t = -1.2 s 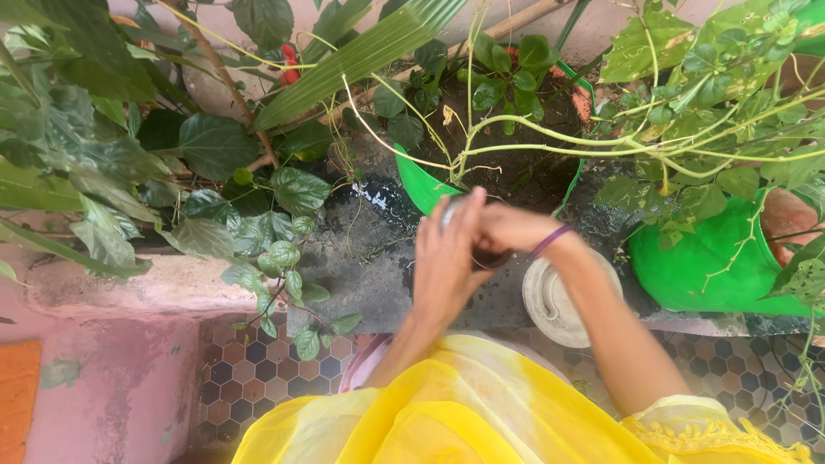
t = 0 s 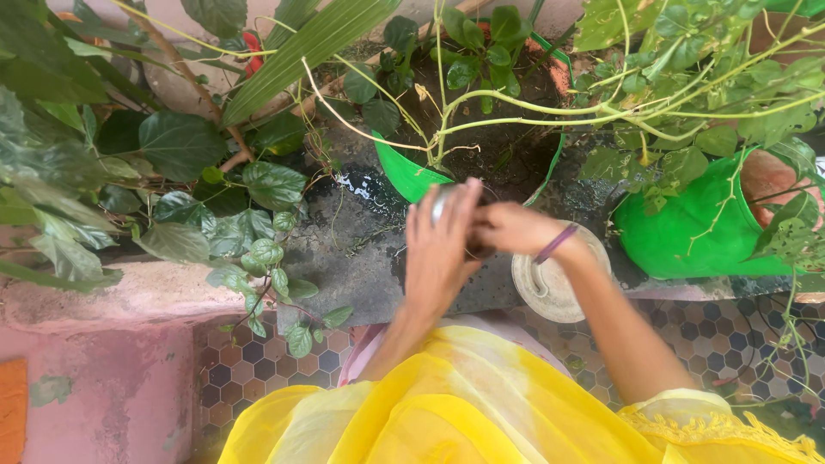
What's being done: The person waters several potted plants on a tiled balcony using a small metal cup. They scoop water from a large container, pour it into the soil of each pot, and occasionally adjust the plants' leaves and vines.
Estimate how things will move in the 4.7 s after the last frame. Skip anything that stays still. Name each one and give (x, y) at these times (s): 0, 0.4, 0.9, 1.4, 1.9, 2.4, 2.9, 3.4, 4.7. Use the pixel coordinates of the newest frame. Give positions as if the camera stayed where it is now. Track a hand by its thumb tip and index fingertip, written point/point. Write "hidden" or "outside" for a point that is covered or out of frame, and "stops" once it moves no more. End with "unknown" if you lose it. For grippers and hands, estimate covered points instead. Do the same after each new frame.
small steel cup: (459, 222) (471, 223) (449, 214) (455, 217) (462, 214) (472, 211) (456, 210) (451, 219) (607, 332)
left hand: (482, 262)/(476, 184) (495, 267)/(523, 205) (468, 250)/(432, 174) (471, 253)/(440, 176) (477, 254)/(458, 174) (499, 253)/(530, 204) (469, 248)/(441, 172) (462, 256)/(438, 183) (576, 366)/(624, 295)
right hand: (476, 226)/(466, 224) (462, 235)/(447, 217) (508, 141)/(510, 160) (533, 111)/(529, 135) (478, 215)/(465, 210) (468, 226)/(457, 209) (511, 147)/(520, 167) (544, 107)/(537, 132) (647, 345)/(637, 325)

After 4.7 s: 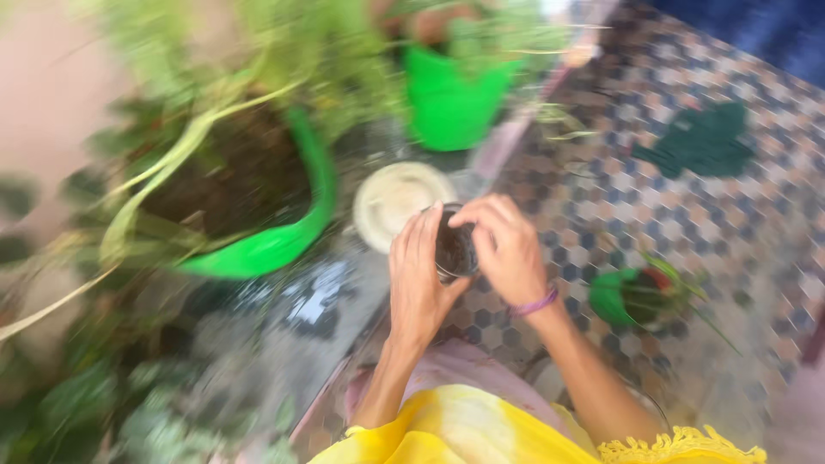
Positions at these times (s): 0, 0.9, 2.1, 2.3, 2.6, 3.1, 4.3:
small steel cup: (454, 241) outside outside outside (813, 377) (812, 372) outside
left hand: (468, 278)/(437, 206) (824, 376)/outside (804, 337)/(822, 306) (799, 338)/(822, 310) (787, 341)/(820, 322) (784, 329)/outside (816, 339)/outside
right hand: (480, 224)/(461, 218) outside (820, 358)/outside (807, 365)/outside (796, 370)/(806, 376) (789, 367)/(797, 369) (806, 401)/(811, 404)

